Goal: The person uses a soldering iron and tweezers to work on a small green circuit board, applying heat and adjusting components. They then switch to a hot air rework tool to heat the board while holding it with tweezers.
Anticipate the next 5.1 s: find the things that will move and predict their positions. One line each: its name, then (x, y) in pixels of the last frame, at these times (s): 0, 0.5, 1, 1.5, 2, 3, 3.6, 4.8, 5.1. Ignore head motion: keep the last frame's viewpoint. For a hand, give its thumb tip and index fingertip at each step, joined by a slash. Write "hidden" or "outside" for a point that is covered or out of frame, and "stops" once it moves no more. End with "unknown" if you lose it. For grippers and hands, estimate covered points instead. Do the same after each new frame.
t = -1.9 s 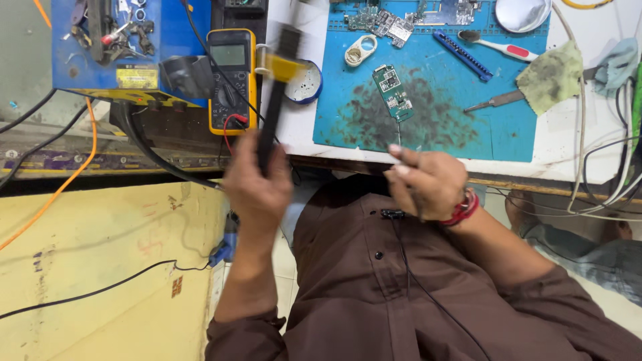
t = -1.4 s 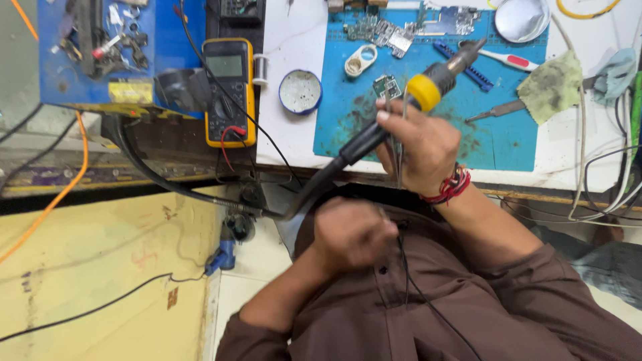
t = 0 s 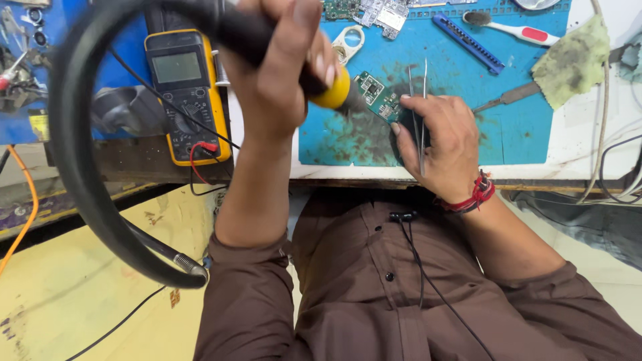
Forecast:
black and yellow hot air gun: (329, 86) (321, 53) (324, 53) (325, 53) (323, 52) (323, 52) (321, 50) (333, 49) (333, 51)
metal tweezers: (419, 120) (437, 113) stops
left hand: (305, 22)/(299, 51) outside/(284, 3) outside/(285, 2) outside/(285, 1) outside/(282, 2) outside/(283, 3) outside/(283, 5) outside/(300, 13) outside/(301, 12)
right hand: (400, 127)/(407, 101) (414, 115)/(422, 94) (414, 112)/(422, 92) (416, 112)/(422, 93) (414, 111)/(423, 95) (415, 111)/(422, 95) (419, 111)/(425, 96) (415, 115)/(433, 93) (414, 114)/(433, 94)

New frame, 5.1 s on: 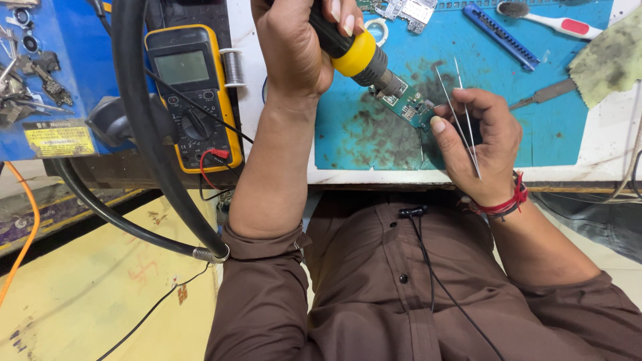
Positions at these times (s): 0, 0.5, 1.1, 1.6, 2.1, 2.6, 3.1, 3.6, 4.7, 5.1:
left hand: outside/(321, 12) outside/(321, 12) outside/(324, 16) outside/(323, 16) outside/(323, 18) outside/(323, 19) outside/(322, 20) outside/(323, 21) outside/(327, 20) outside/(331, 22)

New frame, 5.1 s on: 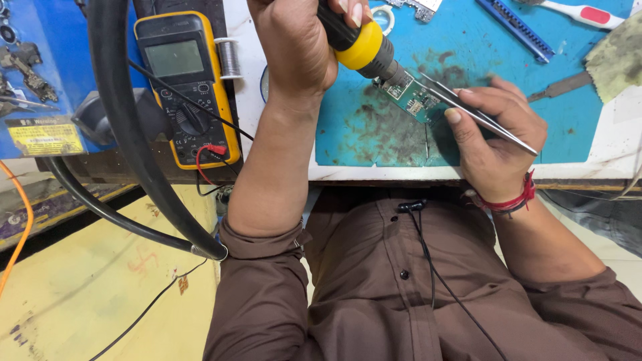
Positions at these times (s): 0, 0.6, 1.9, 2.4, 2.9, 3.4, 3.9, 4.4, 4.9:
left hand: outside/(332, 9) outside/(329, 7) outside/(339, 9) outside/(344, 15) outside/(346, 16) stops
right hand: (450, 111)/(464, 96) (460, 116)/(472, 105) (444, 115)/(452, 109) (445, 114)/(455, 105) (442, 112)/(453, 104) (446, 115)/(455, 104) (447, 115)/(458, 104) (447, 118)/(463, 106) (446, 116)/(460, 109)

